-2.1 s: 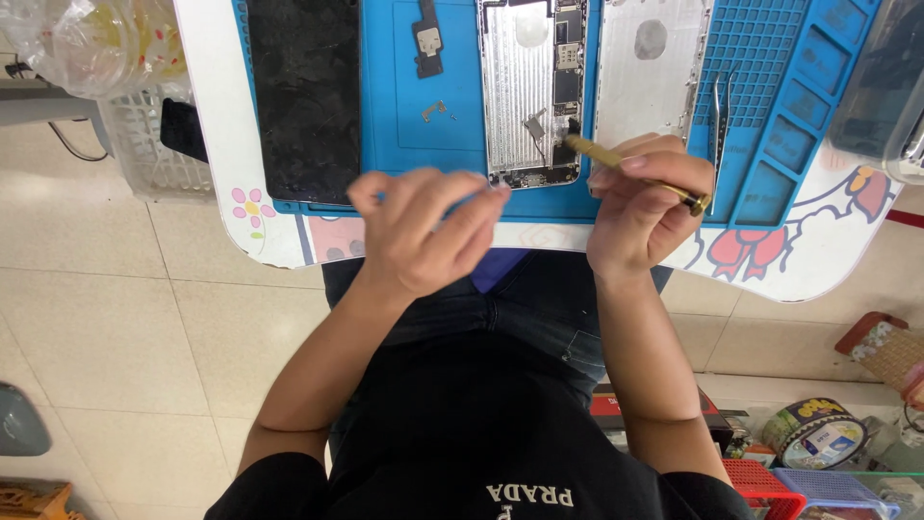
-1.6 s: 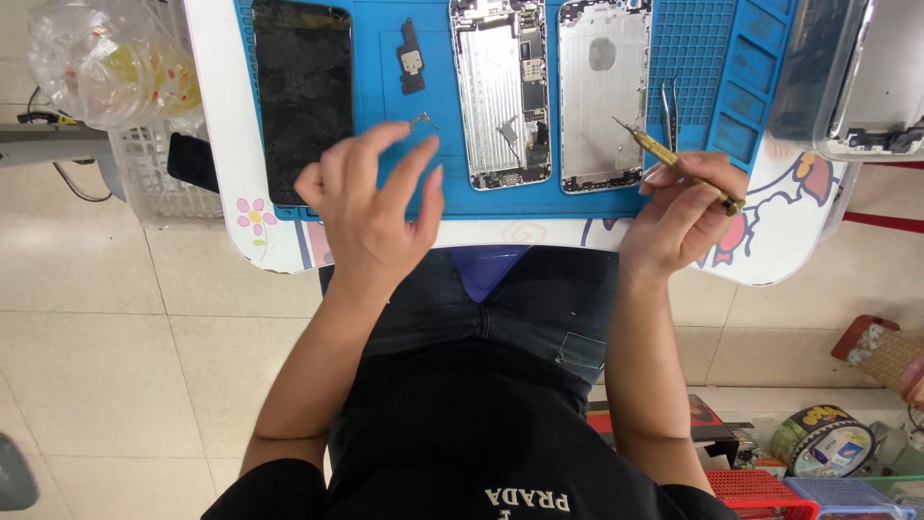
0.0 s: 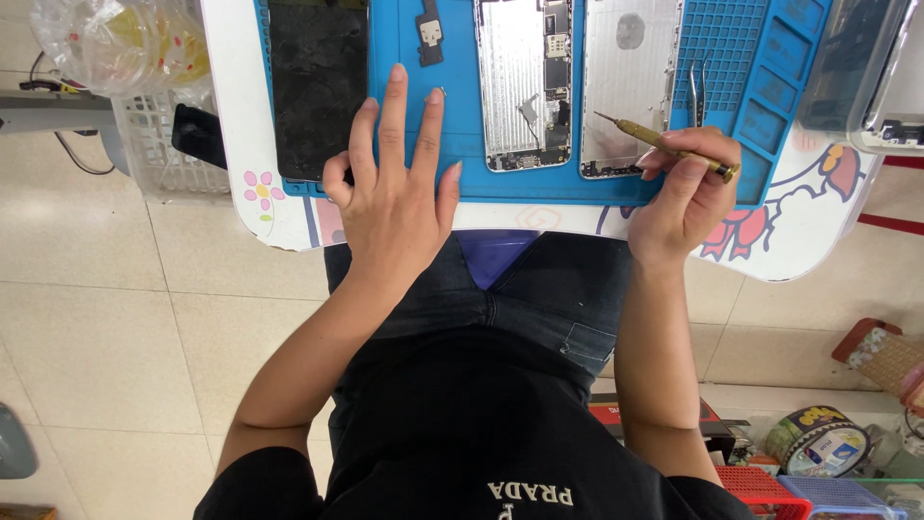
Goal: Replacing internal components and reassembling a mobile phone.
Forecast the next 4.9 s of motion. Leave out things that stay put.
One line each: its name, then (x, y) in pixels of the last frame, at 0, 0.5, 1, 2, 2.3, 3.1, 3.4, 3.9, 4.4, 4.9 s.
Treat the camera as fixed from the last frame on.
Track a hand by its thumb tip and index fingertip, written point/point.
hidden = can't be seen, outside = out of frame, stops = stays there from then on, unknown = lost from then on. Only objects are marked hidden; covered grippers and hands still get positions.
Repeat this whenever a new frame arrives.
gold precision screwdriver: (666, 143) (660, 147) (532, 167) (463, 137) (467, 133) (466, 132) (461, 139) (460, 138) (465, 129) (463, 137)
left hand: (453, 166)/(430, 99) (458, 165)/(422, 96) (450, 178)/(437, 130) (454, 179)/(433, 113) (456, 177)/(432, 113) (458, 177)/(421, 108) (453, 171)/(405, 98) (455, 157)/(420, 90) stops
right hand: (697, 157)/(678, 143) (690, 163)/(676, 145) (534, 176)/(527, 164) (479, 149)/(444, 113) (483, 145)/(455, 110) (480, 141)/(452, 106) (475, 148)/(451, 122) (472, 149)/(441, 106) (479, 143)/(453, 104) (478, 147)/(452, 117)

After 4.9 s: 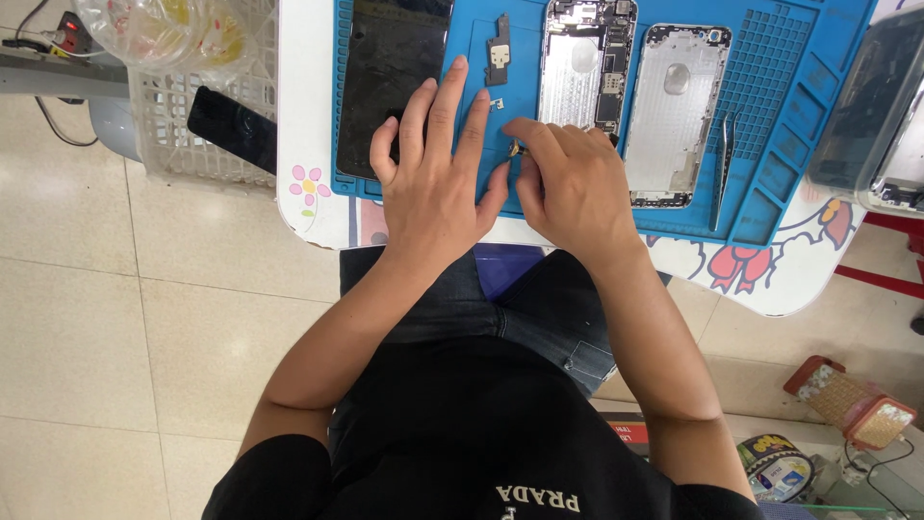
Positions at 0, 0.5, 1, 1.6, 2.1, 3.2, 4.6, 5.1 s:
gold precision screwdriver: (517, 149) (719, 176) (638, 187) (636, 182) (633, 183) (614, 194) (593, 166) (593, 175)
left hand: (501, 166)/(477, 99) (511, 168)/(505, 112) (537, 200)/(549, 158) (541, 196)/(548, 153) (540, 195)/(549, 154) (539, 193)/(547, 152) (536, 198)/(546, 158) (534, 201)/(542, 160)
right hand: (528, 159)/(511, 129) (706, 157)/(669, 139) (652, 192)/(623, 177) (656, 189)/(625, 175) (643, 191)/(621, 177) (588, 199)/(600, 184) (584, 176)/(600, 155) (579, 179)/(582, 132)

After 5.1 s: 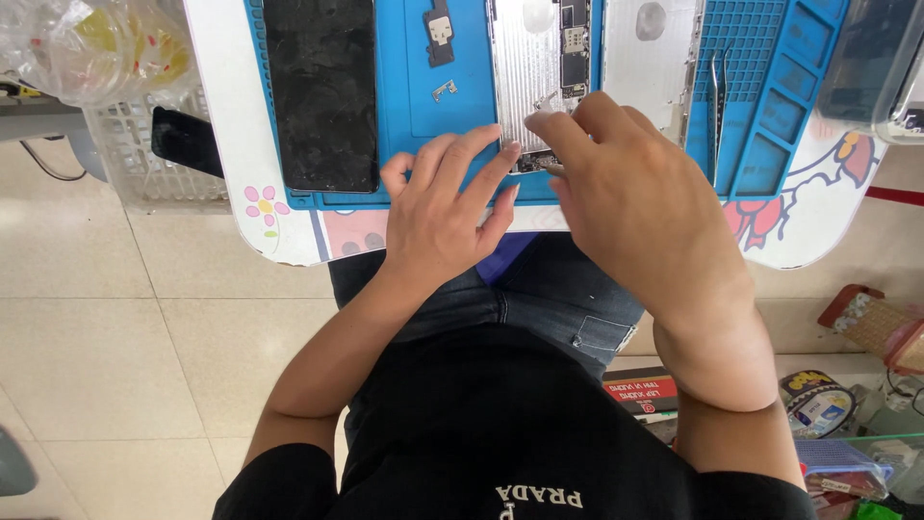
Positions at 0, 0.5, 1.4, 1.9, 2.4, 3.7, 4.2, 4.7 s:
gold precision screwdriver: (556, 169) (566, 166) (590, 198) (629, 181) (603, 167) (604, 156) (604, 156) (629, 148)
left hand: (509, 192)/(510, 148) (510, 193)/(511, 147) (523, 203)/(511, 170) (466, 150)/(455, 137) (448, 127)/(440, 106) (468, 157)/(465, 112) (469, 161)/(448, 101) (513, 188)/(519, 153)
right hand: (542, 174)/(536, 123) (561, 172)/(588, 172) (569, 200)/(567, 182) (601, 175)/(605, 164) (587, 166)/(589, 148) (586, 154)/(591, 140) (587, 155)/(594, 140) (626, 145)/(639, 137)

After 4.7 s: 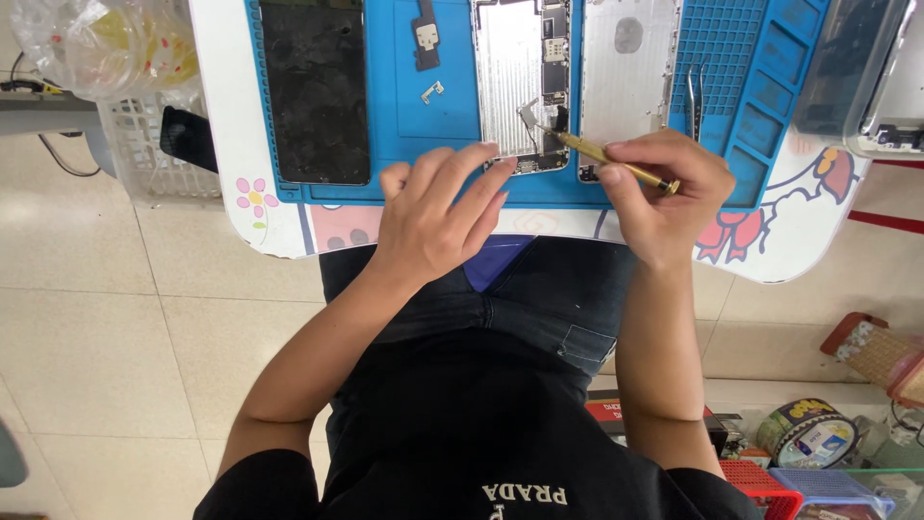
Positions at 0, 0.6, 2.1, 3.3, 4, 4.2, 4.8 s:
gold precision screwdriver: (609, 159) (600, 150) hidden (582, 189) (604, 195) (597, 210) (585, 223)
left hand: (499, 194)/(505, 161) (511, 202)/(514, 192) (512, 217)/(512, 206) (511, 223)/(514, 208) (511, 220)/(514, 207) (512, 211)/(507, 201) (518, 215)/(515, 194)
right hand: (607, 156)/(619, 148) (589, 144)/(594, 141) (549, 190)/(557, 186) (551, 190)/(572, 184) (572, 183)/(583, 177) (579, 204)/(583, 192) (564, 220)/(573, 210)

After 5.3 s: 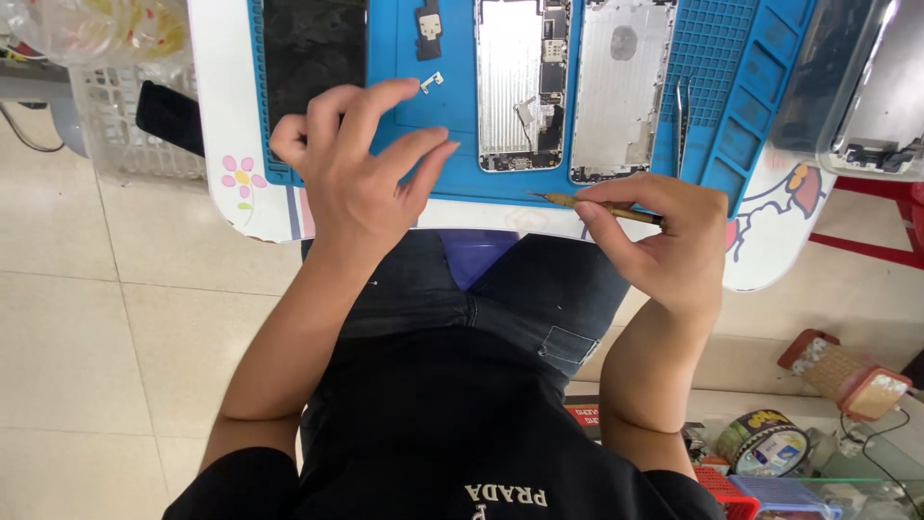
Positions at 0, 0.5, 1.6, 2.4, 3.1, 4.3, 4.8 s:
gold precision screwdriver: (606, 208) (602, 218) (626, 171) (582, 169) (624, 148) (577, 169) (581, 170)
left hand: (450, 150)/(439, 136) (438, 125)/(432, 102) (480, 188)/(489, 170) (479, 180)/(498, 155) stops
right hand: (584, 204)/(591, 190) (581, 216)/(589, 206) (622, 162)/(624, 157) (576, 164)/(575, 158) (645, 151)/(620, 139) (566, 179)/(563, 165) (571, 179)/(567, 167)

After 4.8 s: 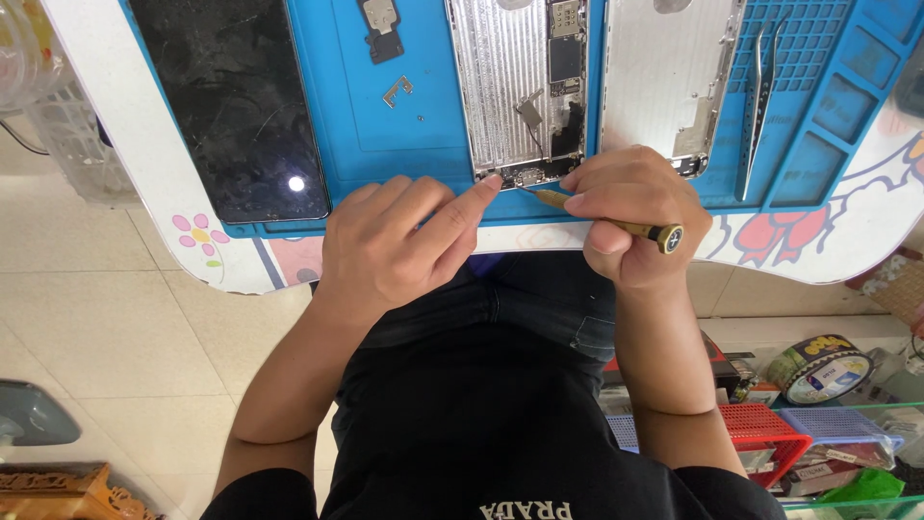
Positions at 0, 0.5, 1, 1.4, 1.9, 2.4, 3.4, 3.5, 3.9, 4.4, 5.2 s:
gold precision screwdriver: (603, 215) (629, 206) (660, 205) (599, 220) (595, 224) (594, 223) (594, 222) (595, 221) (593, 226) (545, 233) (558, 241)
left hand: (471, 208)/(495, 179) (470, 205)/(496, 179) (472, 204)/(495, 178) (471, 205)/(494, 180) (472, 205)/(493, 183) (471, 207)/(493, 182) (471, 210)/(489, 185) (471, 207)/(493, 185) (468, 210)/(494, 183) (471, 213)/(493, 190) (472, 225)/(492, 200)
right hand: (589, 239)/(585, 201) (628, 227)/(616, 189) (668, 226)/(644, 188) (589, 246)/(583, 207) (574, 250)/(577, 209) (574, 248)/(578, 208) (577, 251)/(582, 208) (574, 248)/(579, 205) (571, 248)/(579, 209) (543, 273)/(545, 247) (526, 254)/(549, 223)

